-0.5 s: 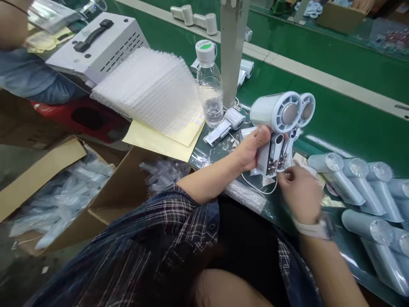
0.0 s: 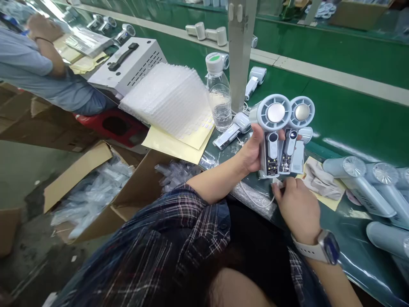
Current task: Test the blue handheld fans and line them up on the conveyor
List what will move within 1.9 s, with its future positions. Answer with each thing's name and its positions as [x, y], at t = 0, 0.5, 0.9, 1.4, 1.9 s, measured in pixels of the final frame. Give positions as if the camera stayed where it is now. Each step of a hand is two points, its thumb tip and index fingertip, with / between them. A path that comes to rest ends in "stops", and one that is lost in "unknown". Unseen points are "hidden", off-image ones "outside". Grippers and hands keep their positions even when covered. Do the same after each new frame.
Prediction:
light blue handheld fan: [296, 130] [298, 127] [289, 124] [292, 129] [298, 130]
light blue handheld fan: [272, 132] [269, 131] [258, 125] [259, 131] [261, 139]
white charging cable: [268, 196] [264, 193] [256, 189] [262, 194] [266, 202]
left hand: [257, 112]/[282, 138] [244, 110]/[279, 137] [247, 113]/[276, 140] [244, 115]/[272, 141] [231, 138]/[274, 154]
right hand: [277, 182]/[279, 188] [267, 182]/[269, 184] [271, 179]/[271, 188] [272, 181]/[268, 189] [284, 180]/[280, 192]

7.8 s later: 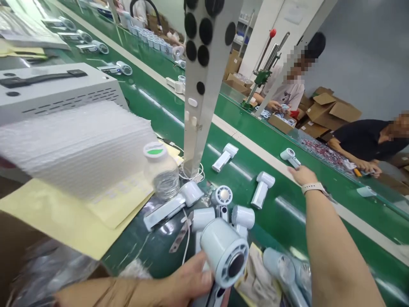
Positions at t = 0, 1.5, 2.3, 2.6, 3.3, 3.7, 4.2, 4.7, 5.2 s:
light blue handheld fan: [220, 264] [191, 272] outside outside outside [239, 305] [228, 281] [231, 287] [225, 276]
light blue handheld fan: [263, 188] [234, 222] [240, 230] [269, 247] [288, 285] [280, 284] [275, 286] [267, 275] [270, 276]
white charging cable: [187, 246] outside outside outside stops
left hand: [205, 271]/[219, 287] [161, 271]/[207, 267] outside/[214, 284] outside outside outside/[237, 306] outside/[225, 279] outside/[228, 288] outside/[223, 263]

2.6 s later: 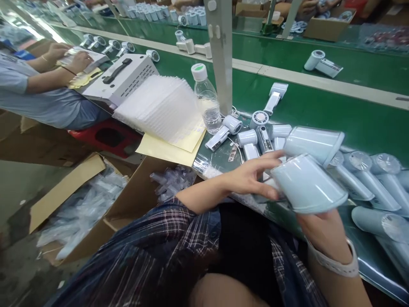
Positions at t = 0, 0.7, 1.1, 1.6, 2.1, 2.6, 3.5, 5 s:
light blue handheld fan: [300, 181] [277, 158] [283, 159] [273, 156] [275, 155] [269, 155] [290, 165] [291, 165]
light blue handheld fan: [311, 149] [333, 170] [324, 172] [319, 176] [311, 170] [314, 171] [335, 181] [324, 184]
left hand: [277, 193]/[282, 170] [284, 197]/[277, 170] [287, 187]/[282, 166] [279, 173]/[270, 163] [278, 176]/[274, 162] [281, 171]/[267, 155] [300, 192]/[293, 175] [288, 173]/[285, 164]
right hand: [287, 199]/[291, 178] [312, 192]/[306, 185] [303, 191]/[303, 180] [305, 188]/[300, 181] [301, 183]/[289, 179] [307, 181]/[297, 175] [333, 181]/[308, 183] [323, 183]/[317, 178]

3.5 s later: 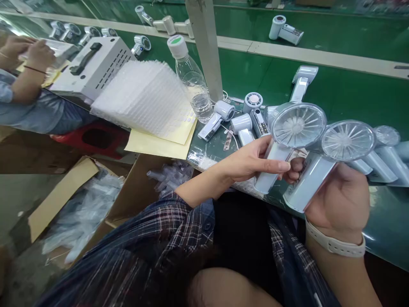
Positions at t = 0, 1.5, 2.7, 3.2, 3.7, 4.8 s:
light blue handheld fan: [288, 143] [288, 145] [220, 156] [196, 20] [325, 164] hidden
light blue handheld fan: [332, 158] [320, 163] hidden hidden [330, 184] hidden
light blue handheld fan: [303, 83] [303, 83] [303, 83] [303, 83] [303, 83] [356, 85]
light blue handheld fan: [243, 130] [243, 130] [243, 130] [243, 130] [243, 130] [254, 120]
left hand: [299, 170]/[291, 155] [286, 152]/[282, 144] [265, 167]/[250, 75] unknown
right hand: [333, 156]/[307, 161] [321, 160]/[315, 156] unknown

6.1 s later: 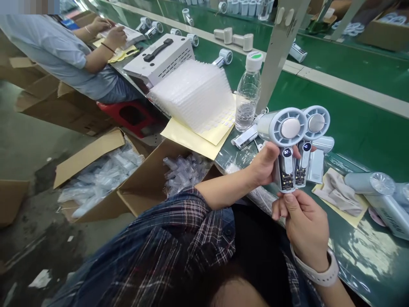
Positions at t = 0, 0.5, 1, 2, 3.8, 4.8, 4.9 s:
light blue handheld fan: [310, 139] [310, 146] [293, 136] [326, 169] [340, 176] [363, 191] [366, 193]
light blue handheld fan: [285, 145] [282, 157] [276, 141] [300, 173] [327, 178] [319, 154] [324, 164]
white charging cable: [275, 205] [277, 213] [289, 218] stops
left hand: [268, 146]/[292, 159] [253, 158]/[286, 170] [251, 122]/[284, 144] [270, 168]/[292, 184] [287, 168]/[308, 191] [307, 156]/[305, 156] [310, 161]/[309, 164]
right hand: [287, 190]/[281, 204] [297, 194]/[291, 211] [286, 197]/[282, 204] [306, 189]/[323, 159] [307, 205]/[306, 178] [335, 205]/[336, 196] [355, 204]/[342, 195]

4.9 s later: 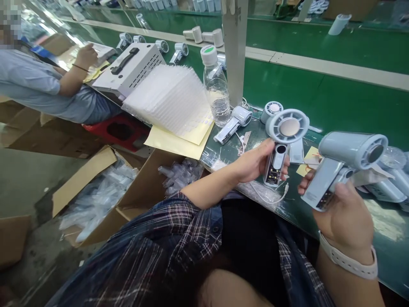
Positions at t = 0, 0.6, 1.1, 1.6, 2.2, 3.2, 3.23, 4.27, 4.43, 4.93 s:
light blue handheld fan: [342, 164] [338, 165] [333, 166] [327, 168] [328, 169] [334, 169] [334, 169] [357, 180] [368, 183] [373, 190]
light blue handheld fan: [282, 142] [294, 143] [287, 146] [285, 147] [281, 146] hidden hidden [306, 157] [308, 161] [324, 169]
left hand: [278, 143]/[285, 146] [296, 176]/[288, 156] [292, 173]/[283, 155] [292, 164]/[281, 154] [288, 162]/[279, 152] unknown
right hand: [329, 176]/[319, 170] [316, 183]/[318, 165] [312, 182]/[313, 166] [315, 180]/[313, 168] [312, 180]/[315, 168] [326, 179]/[325, 165] [330, 178]/[321, 166] [363, 180]/[326, 180] [381, 185]/[341, 180] [376, 188]/[363, 172]

